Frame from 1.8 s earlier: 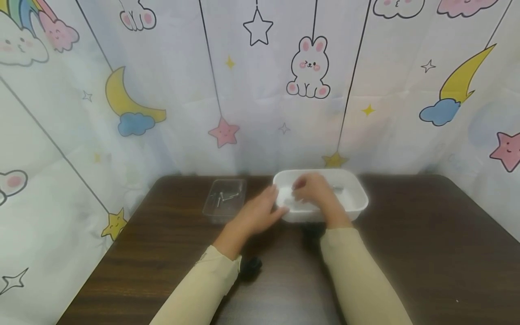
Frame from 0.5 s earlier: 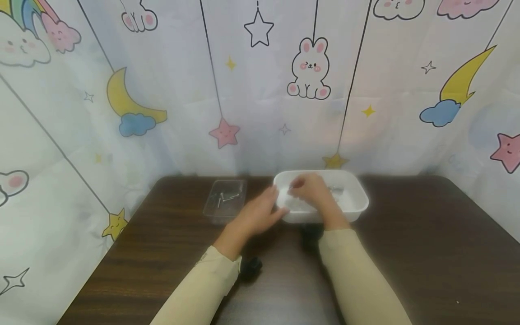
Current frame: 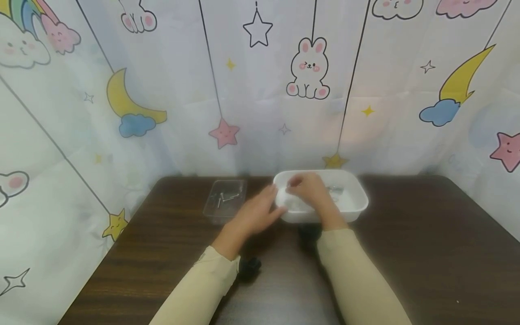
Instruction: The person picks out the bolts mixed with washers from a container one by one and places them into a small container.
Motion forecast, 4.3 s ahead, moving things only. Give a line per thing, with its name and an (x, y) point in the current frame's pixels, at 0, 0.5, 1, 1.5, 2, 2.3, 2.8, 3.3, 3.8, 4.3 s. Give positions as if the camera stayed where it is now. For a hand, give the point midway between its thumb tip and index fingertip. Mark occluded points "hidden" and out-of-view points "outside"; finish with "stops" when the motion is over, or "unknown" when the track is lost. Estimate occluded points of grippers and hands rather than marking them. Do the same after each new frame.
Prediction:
small silver bolt: (288, 190) (282, 184) (269, 183) (253, 189) (237, 200) (232, 208) (230, 211) (230, 212) hidden hidden
left hand: (284, 195) (276, 186) (251, 183) (226, 192) (217, 199) stops
right hand: (290, 187) (284, 179) (270, 180) (254, 189) (237, 202) (232, 209) stops

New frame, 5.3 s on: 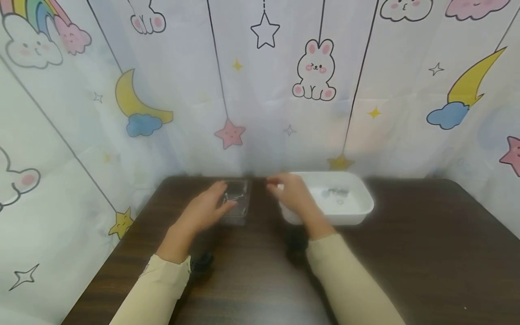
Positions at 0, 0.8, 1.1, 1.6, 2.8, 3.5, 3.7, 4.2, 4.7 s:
left hand: (233, 194) (283, 202) (291, 209) (287, 208) (288, 208) (289, 204) stops
right hand: (270, 183) (325, 183) (328, 185) (325, 192) (319, 204) (317, 197) stops

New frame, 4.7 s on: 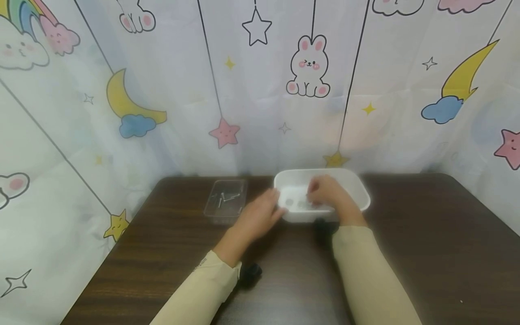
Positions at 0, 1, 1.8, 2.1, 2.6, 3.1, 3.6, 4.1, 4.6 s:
small silver bolt: (310, 193) (311, 185) (301, 178) (290, 179) (264, 187) (241, 196) (234, 204) (228, 208) (225, 210)
left hand: (285, 202) (285, 203) (278, 196) (269, 191) (245, 186) (221, 195) (218, 201) stops
right hand: (314, 197) (310, 189) (296, 180) (286, 180) (264, 187) (243, 200) (234, 209) (230, 211) (227, 212)

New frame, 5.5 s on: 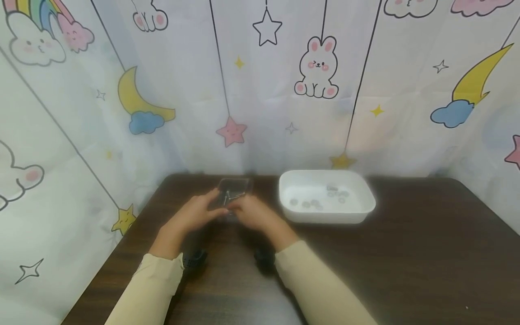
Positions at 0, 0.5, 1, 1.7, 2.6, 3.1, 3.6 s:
left hand: (225, 199) (225, 200) (225, 200) (225, 199) (260, 187) (292, 194) (293, 198)
right hand: (229, 212) (229, 212) (229, 212) (230, 211) (273, 179) (319, 178) (334, 189)

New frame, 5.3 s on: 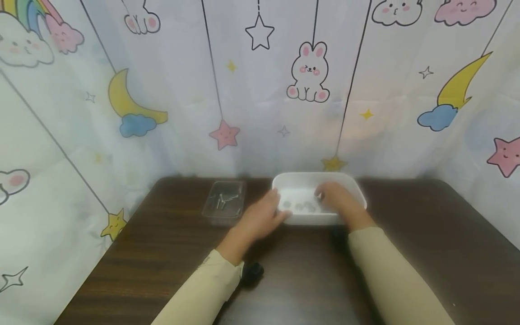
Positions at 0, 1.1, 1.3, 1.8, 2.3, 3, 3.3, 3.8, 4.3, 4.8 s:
small silver bolt: hidden (318, 193) (319, 192) (322, 187) (324, 186) (320, 182) (315, 181) (296, 184) (271, 190) (245, 197)

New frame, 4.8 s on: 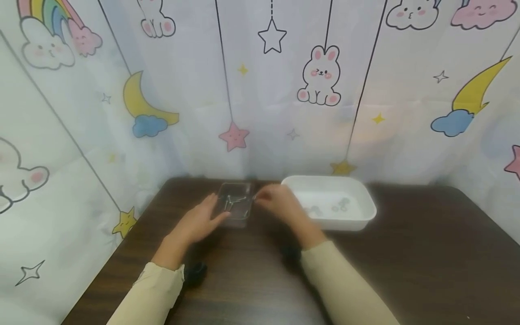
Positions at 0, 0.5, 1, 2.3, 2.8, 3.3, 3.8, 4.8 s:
small silver bolt: (254, 199) (241, 203) (237, 208) hidden hidden hidden hidden hidden
right hand: (257, 200) (244, 205) (238, 211) (236, 216) (237, 217) (240, 213) (257, 201) (345, 183)

